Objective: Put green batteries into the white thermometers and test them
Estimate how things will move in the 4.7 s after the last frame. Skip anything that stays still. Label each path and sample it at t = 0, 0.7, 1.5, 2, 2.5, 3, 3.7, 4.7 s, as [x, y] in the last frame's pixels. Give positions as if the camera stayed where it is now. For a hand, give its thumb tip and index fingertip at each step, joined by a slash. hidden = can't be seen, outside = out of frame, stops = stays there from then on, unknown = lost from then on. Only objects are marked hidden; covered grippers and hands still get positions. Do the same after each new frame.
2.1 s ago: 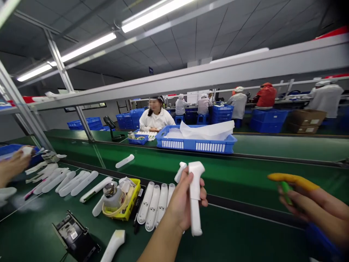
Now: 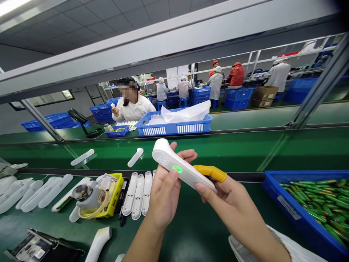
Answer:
white thermometer: [181, 167] [193, 180] [226, 162] [220, 165] stops
white thermometer: hidden hidden [165, 192] [167, 187] [171, 174] [169, 181] [168, 175] [176, 170]
pair of green batteries: hidden hidden hidden hidden hidden [198, 205] [209, 188] hidden
left hand: [178, 164]/[175, 147] [185, 178]/[192, 160] [174, 184]/[165, 175] [177, 181]/[166, 168] [175, 162]/[180, 158] [165, 161]/[174, 152] [158, 160]/[171, 160] [179, 168]/[178, 151]
right hand: [194, 182]/[189, 173] [194, 182]/[199, 198] [218, 164]/[219, 163] [288, 177]/[289, 175] [293, 176]/[295, 178] [211, 211]/[205, 219] [208, 177]/[202, 188] [194, 187]/[192, 182]

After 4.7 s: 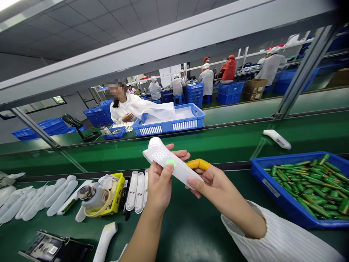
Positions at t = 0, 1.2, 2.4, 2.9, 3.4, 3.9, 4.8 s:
white thermometer: [172, 164] [172, 165] [126, 158] stops
white thermometer: [277, 139] [277, 139] [277, 139] [203, 151] [175, 156] [164, 160] [174, 158]
pair of green batteries: hidden hidden hidden hidden [193, 163] [195, 175] [189, 164]
left hand: [172, 160]/[171, 146] [174, 171]/[174, 159] [174, 164]/[171, 154] unknown
right hand: [185, 175]/[185, 172] [289, 180]/[301, 188] unknown

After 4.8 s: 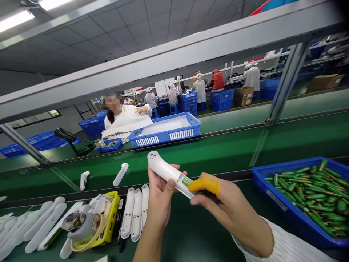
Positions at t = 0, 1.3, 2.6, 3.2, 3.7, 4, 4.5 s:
white thermometer: [171, 176] [176, 180] [191, 176] [206, 160] stops
white thermometer: [151, 199] [151, 199] [151, 199] [163, 204] [169, 191] [159, 181] [160, 182]
left hand: [174, 175]/[160, 159] [178, 177]/[160, 160] [173, 173]/[178, 166] [165, 196]/[159, 184] [175, 185]/[164, 171] [161, 178]/[149, 162] [160, 169]/[161, 166]
right hand: [191, 193]/[189, 195] [189, 194]/[185, 178] [187, 180]/[191, 189] [209, 162]/[209, 171] [225, 160]/[227, 158] [313, 185]/[318, 180] [294, 168]/[296, 167]

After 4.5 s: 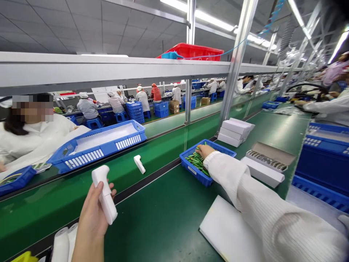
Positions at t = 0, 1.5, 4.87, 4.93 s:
white thermometer: [105, 194] [112, 191] [30, 211] [30, 211]
white thermometer: hidden hidden [94, 221] [97, 211]
left hand: [104, 181]/[105, 176] [101, 182]/[113, 179] [108, 200]/[93, 190] [110, 196]/[96, 186]
right hand: [195, 148]/[196, 147] [125, 187]/[126, 188] unknown

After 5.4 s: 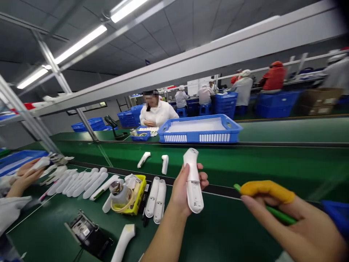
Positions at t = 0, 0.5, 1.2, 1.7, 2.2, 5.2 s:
white thermometer: hidden [229, 193] [223, 188] [223, 188] [231, 193] [182, 166]
pair of green batteries: hidden [246, 219] [230, 221] [252, 196] [237, 206] hidden
left hand: [189, 162]/[197, 163] [206, 177]/[216, 180] [200, 174]/[212, 179] [190, 169]/[204, 167] [216, 182]/[201, 158] [189, 179]/[185, 170]

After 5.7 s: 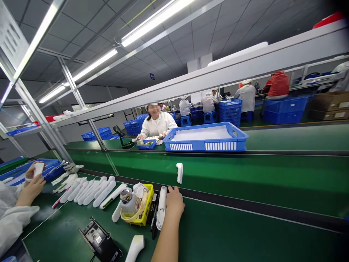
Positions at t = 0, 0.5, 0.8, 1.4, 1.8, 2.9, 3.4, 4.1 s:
white thermometer: [188, 203] [209, 194] [211, 208] [200, 205] [204, 205] [214, 187] [228, 199] [242, 195]
pair of green batteries: hidden [306, 182] [242, 201] [219, 236] [220, 221] hidden hidden hidden

